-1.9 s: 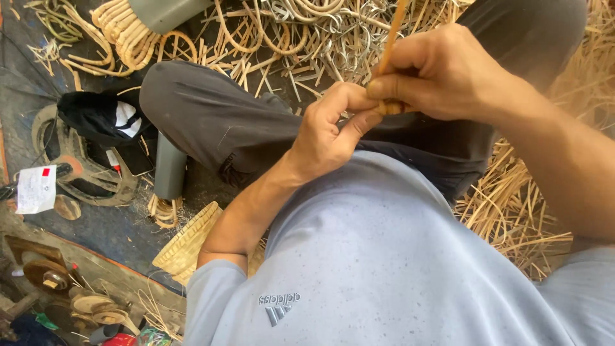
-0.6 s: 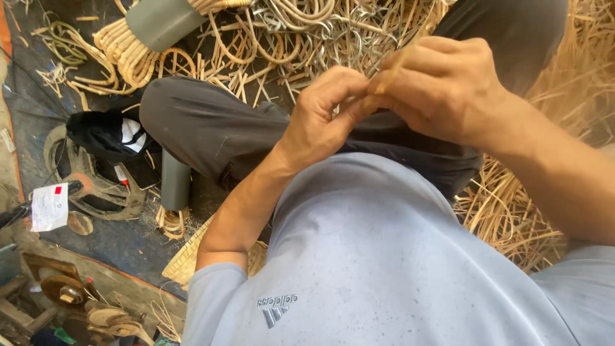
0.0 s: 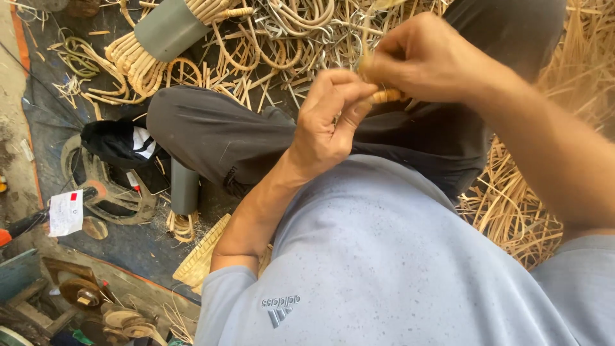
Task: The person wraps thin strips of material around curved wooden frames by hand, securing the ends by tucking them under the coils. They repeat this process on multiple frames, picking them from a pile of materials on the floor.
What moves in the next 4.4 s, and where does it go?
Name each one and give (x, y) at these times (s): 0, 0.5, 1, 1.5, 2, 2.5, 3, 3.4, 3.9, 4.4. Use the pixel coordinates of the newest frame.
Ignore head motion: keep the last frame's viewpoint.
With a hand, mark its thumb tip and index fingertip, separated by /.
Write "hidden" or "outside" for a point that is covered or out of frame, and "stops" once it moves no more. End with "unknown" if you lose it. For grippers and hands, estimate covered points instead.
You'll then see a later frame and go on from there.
U-shaped rattan frame: (386, 96) (387, 80) (374, 105) (395, 101) (382, 69) (378, 75) (380, 105) (390, 99) (384, 61) (379, 86)
short thin rattan strip: (365, 58) (377, 135) (407, 128) (373, 54) (357, 126) (376, 167) (416, 107) (368, 60) (368, 99) (389, 122)
left hand: (369, 102)/(371, 88) (356, 96)/(362, 86) (373, 112)/(381, 102) (375, 107)/(378, 94) (347, 88)/(351, 81) (354, 90)/(361, 82) (377, 114)/(383, 99) (368, 108)/(371, 92) (354, 76)/(362, 67) (373, 105)/(379, 90)
right hand: (369, 70)/(384, 78) (374, 119)/(373, 124) (370, 97)/(376, 90) (369, 76)/(381, 87) (362, 116)/(363, 107) (369, 109)/(371, 96) (375, 94)/(377, 75) (368, 76)/(375, 78) (386, 90)/(380, 82) (373, 78)/(377, 69)

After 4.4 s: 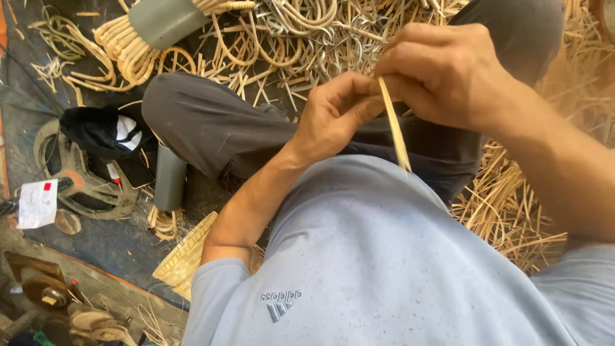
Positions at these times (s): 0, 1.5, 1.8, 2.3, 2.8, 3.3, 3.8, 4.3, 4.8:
U-shaped rattan frame: (384, 88) (369, 94) (392, 91) (389, 69) (390, 68) (432, 119) (363, 81) (304, 48) (268, 30)
short thin rattan strip: (394, 123) (371, 138) (366, 39) (369, 82) (369, 107) (411, 138) hidden hidden hidden
left hand: (378, 106)/(384, 92) (369, 96)/(378, 82) (372, 102)/(371, 89) (359, 86)/(365, 72) (357, 93)/(365, 80) (394, 146)/(418, 118) (340, 130)/(357, 115) (290, 47)/(289, 33) (240, 22)/(236, 16)
right hand: (381, 79)/(386, 70) (382, 91)/(379, 88) (377, 71)/(382, 70) (410, 55)/(416, 54) (374, 96)/(375, 94) (414, 148)/(408, 147) (369, 147)/(384, 144) (513, 59)/(517, 61) outside

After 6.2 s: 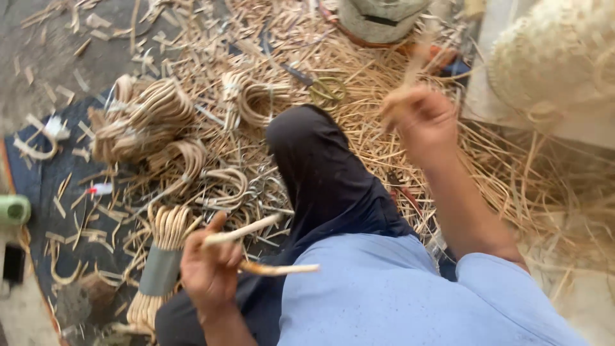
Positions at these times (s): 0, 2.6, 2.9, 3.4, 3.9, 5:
U-shaped rattan frame: (240, 250) (249, 238) (244, 221) (247, 224) (251, 224) (269, 224)
long thin rattan strip: (413, 72) hidden (329, 112) (340, 196) (345, 194) (340, 201)
left hand: (202, 246)/(207, 235) (229, 237)/(231, 232) (242, 232)/(238, 229) (266, 230)/(253, 228) (272, 232)/(258, 229) (272, 239)/(259, 231)
right hand: (395, 106)/(396, 104) (344, 70)/(340, 71) (327, 120)/(318, 118) (296, 225)/(292, 222) (299, 225)/(296, 225) (293, 228)/(288, 228)

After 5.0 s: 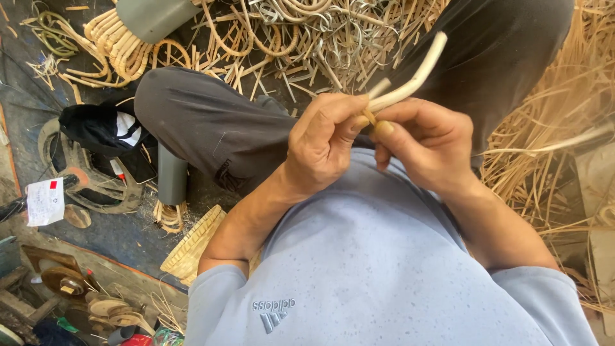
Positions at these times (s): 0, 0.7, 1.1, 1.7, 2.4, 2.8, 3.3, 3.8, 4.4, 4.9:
U-shaped rattan frame: (380, 102) (341, 106) (343, 108) (352, 142) (352, 67) (352, 71) (377, 89) (362, 119) (361, 160) (378, 138)
long thin rattan strip: (490, 151) (350, 101) (348, 107) (352, 96) (397, 111) (402, 108) (369, 110) (350, 94) (356, 114) (436, 174)
left hand: (362, 121)/(360, 99) (314, 87)/(326, 83) (319, 90)/(323, 89) (333, 105)/(333, 114) (370, 101)/(372, 77) (366, 98)/(376, 76) (357, 113)/(359, 89) (336, 112)/(351, 113) (343, 135)/(352, 136) (379, 161)/(383, 145)
right hand: (385, 125)/(377, 119) (355, 92)/(358, 85) (349, 99)/(358, 95) (352, 96)/(357, 78) (417, 133)/(429, 109) (393, 114)/(392, 95) (381, 122)/(375, 118) (368, 118)/(366, 99) (365, 128)/(371, 104) (414, 131)/(378, 99)

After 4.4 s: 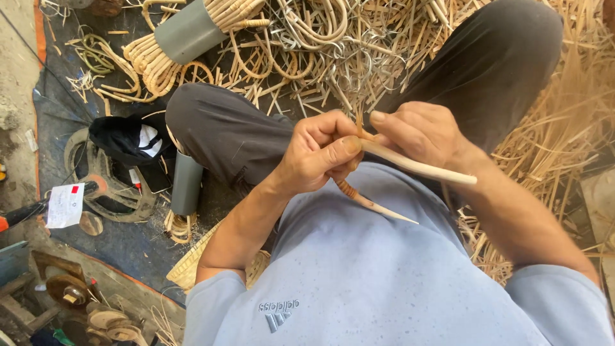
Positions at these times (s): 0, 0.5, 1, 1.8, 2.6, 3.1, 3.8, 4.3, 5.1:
U-shaped rattan frame: (367, 165) (383, 141) (371, 104) (352, 96) (367, 106) (375, 109) (390, 103) (356, 124) (368, 131)
long thin rattan strip: (363, 125) (436, 174) (463, 102) (427, 128) (431, 172) (408, 169) (387, 119) (366, 114) (363, 127)
left hand: (351, 141)/(359, 143) (384, 162)/(388, 148) (397, 132)/(395, 123) (376, 126)/(375, 119) (376, 135)/(375, 110) (376, 129)/(381, 109) (371, 110)/(376, 97) (337, 100)/(357, 96) (354, 119)/(366, 109)
right hand: (371, 138)/(377, 115) (416, 136)/(383, 107) (486, 156)/(491, 134) (422, 135)/(402, 131) (394, 129)/(398, 148) (388, 125)/(388, 135) (396, 131)/(390, 141) (379, 127)/(371, 134) (367, 137)/(362, 146)

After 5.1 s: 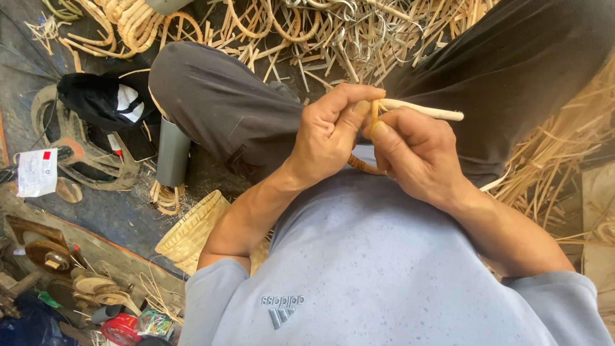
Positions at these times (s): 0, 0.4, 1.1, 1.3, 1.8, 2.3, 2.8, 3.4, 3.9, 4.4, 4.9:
U-shaped rattan frame: (380, 120) (372, 142) (369, 126) (370, 121) (370, 125) (369, 127) (371, 147) (400, 88) (408, 85) (380, 120) (390, 147)
long thin rattan strip: (376, 115) (375, 146) (381, 119) (379, 115) (380, 119) (527, 175) (469, 166) (406, 125) (403, 94) (461, 197) (402, 113)
left hand: (365, 105)/(380, 95) (353, 133)/(358, 117) (363, 105)/(369, 102) (362, 100)/(373, 97) (360, 102)/(371, 99) (343, 102)/(357, 98) (364, 102)/(378, 110) (387, 119)/(404, 102) (378, 90)/(390, 73) (362, 87)/(383, 79) (380, 110)/(399, 115)
right hand: (379, 129)/(371, 137) (385, 155)/(375, 162) (387, 134)/(380, 146) (387, 125)/(381, 138) (385, 131)/(380, 141) (376, 112)/(367, 107) (392, 110)/(392, 95) (421, 149)/(420, 134) (410, 102)/(404, 90) (405, 108)/(400, 105) (412, 77)/(425, 67)

